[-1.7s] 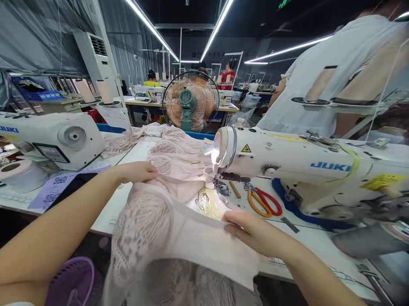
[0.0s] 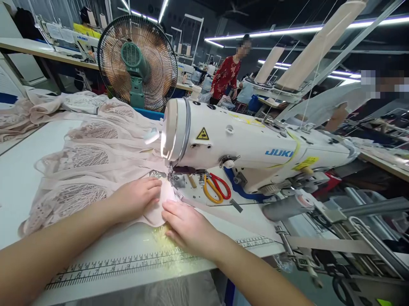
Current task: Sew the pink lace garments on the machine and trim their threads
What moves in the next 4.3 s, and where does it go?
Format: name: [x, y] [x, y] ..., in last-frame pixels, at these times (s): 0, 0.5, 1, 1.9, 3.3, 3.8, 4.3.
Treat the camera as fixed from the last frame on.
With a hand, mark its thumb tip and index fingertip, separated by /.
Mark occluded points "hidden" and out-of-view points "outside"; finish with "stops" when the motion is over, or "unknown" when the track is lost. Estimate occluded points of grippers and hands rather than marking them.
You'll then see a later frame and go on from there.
pink lace bra: [80, 187] [87, 178] [91, 174] [92, 172] [105, 170] [104, 171] [84, 178]
left hand: [157, 199]/[160, 192] [161, 196]/[162, 190] [161, 194]/[164, 186] [160, 193]/[164, 185] [153, 197]/[166, 194] [153, 189]/[163, 187] [90, 223]/[96, 211]
right hand: [166, 231]/[161, 218] [167, 229]/[162, 216] [168, 224]/[163, 216] [172, 226]/[167, 221] [167, 225]/[166, 207] [168, 226]/[166, 209] outside

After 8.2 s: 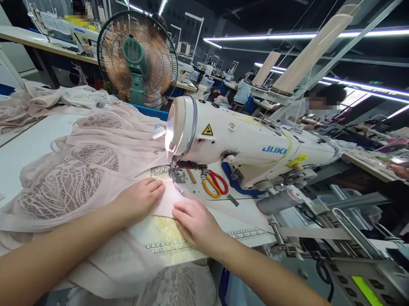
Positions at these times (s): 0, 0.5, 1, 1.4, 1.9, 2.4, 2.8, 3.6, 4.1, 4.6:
pink lace bra: [73, 200] [76, 195] [78, 189] [76, 188] [79, 184] [82, 180] [86, 181] [81, 188] [78, 195] [88, 256]
left hand: [158, 197]/[165, 188] [165, 193]/[162, 191] [167, 186]/[167, 181] [168, 194]/[163, 189] [163, 184]/[165, 182] [154, 198]/[168, 192] [154, 190]/[168, 187] [151, 174]/[159, 171] [72, 202]/[91, 185] unknown
right hand: [178, 220]/[171, 216] [182, 237]/[172, 231] [181, 229]/[173, 223] [180, 228]/[173, 223] [170, 220]/[169, 213] [168, 218]/[165, 208] [170, 217]/[166, 210] [171, 217]/[167, 214] [117, 279]/[124, 263] [179, 249]/[186, 255]

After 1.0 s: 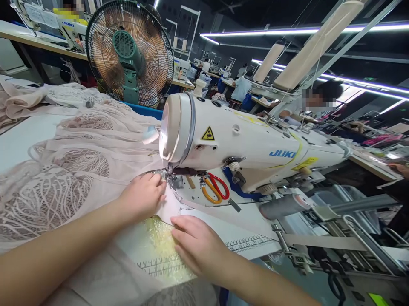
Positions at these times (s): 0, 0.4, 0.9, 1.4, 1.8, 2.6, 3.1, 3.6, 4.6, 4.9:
pink lace bra: [58, 204] [56, 202] [61, 198] [68, 194] [74, 195] [66, 201] [60, 214] outside [75, 231] [51, 215]
left hand: [163, 194]/[163, 188] [164, 203]/[159, 197] [159, 192]/[160, 189] [148, 209]/[163, 201] [148, 200]/[163, 196] [145, 180]/[155, 176] [51, 220]/[75, 197] unknown
right hand: [178, 245]/[170, 238] [177, 244]/[169, 237] [166, 234]/[165, 225] [164, 233]/[160, 220] [166, 232]/[162, 222] [167, 232]/[163, 227] outside/[112, 289] [175, 280]/[184, 289] [125, 244]/[114, 226] unknown

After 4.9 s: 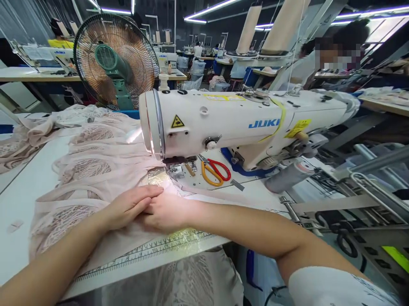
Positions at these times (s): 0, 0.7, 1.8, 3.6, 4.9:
pink lace bra: [73, 212] [73, 213] [81, 200] [88, 189] [94, 154]
pink lace bra: [179, 282] [179, 282] [179, 282] [179, 282] [134, 284]
left hand: [151, 199]/[163, 193] [162, 192]/[158, 191] [165, 184]/[163, 180] [98, 246]/[99, 225] unknown

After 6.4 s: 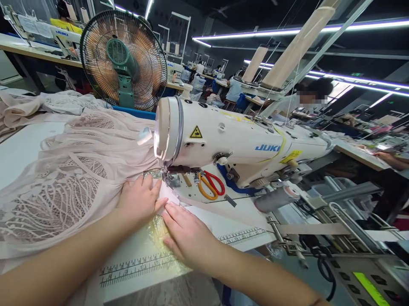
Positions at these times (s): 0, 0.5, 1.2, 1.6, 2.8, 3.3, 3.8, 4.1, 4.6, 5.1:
pink lace bra: [58, 208] [62, 199] [73, 194] [72, 195] hidden [130, 214] [79, 225] [57, 214] [61, 198] [59, 206]
left hand: [162, 196]/[159, 180] [161, 192]/[159, 177] [145, 204]/[161, 201] [142, 195]/[159, 195] unknown
right hand: [163, 242]/[160, 214] [161, 247]/[160, 217] [155, 241]/[154, 222] [165, 236]/[160, 232] unknown

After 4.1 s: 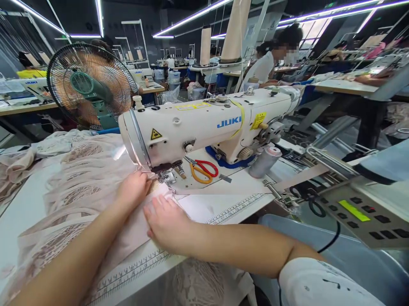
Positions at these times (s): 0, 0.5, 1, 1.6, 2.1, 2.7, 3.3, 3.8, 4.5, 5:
pink lace bra: [73, 238] [70, 226] [72, 233] [74, 231] [73, 225] [75, 221] [78, 230] [79, 226] [82, 223] [83, 220]
left hand: [148, 180]/[147, 182] [152, 198]/[158, 192] [156, 196]/[159, 188] [157, 200]/[159, 194] [160, 200]/[160, 187] [159, 200]/[160, 190] [163, 206]/[161, 195] [163, 213]/[160, 204] [166, 203]/[161, 194] [163, 204]/[160, 191]
right hand: [146, 231]/[145, 208] [156, 231]/[147, 212] [169, 240]/[158, 216] [170, 245]/[162, 225] [170, 237]/[164, 223] [169, 231]/[165, 221] [173, 222]/[166, 219] [173, 223]/[164, 218] [173, 217]/[168, 215] [174, 219]/[172, 218]

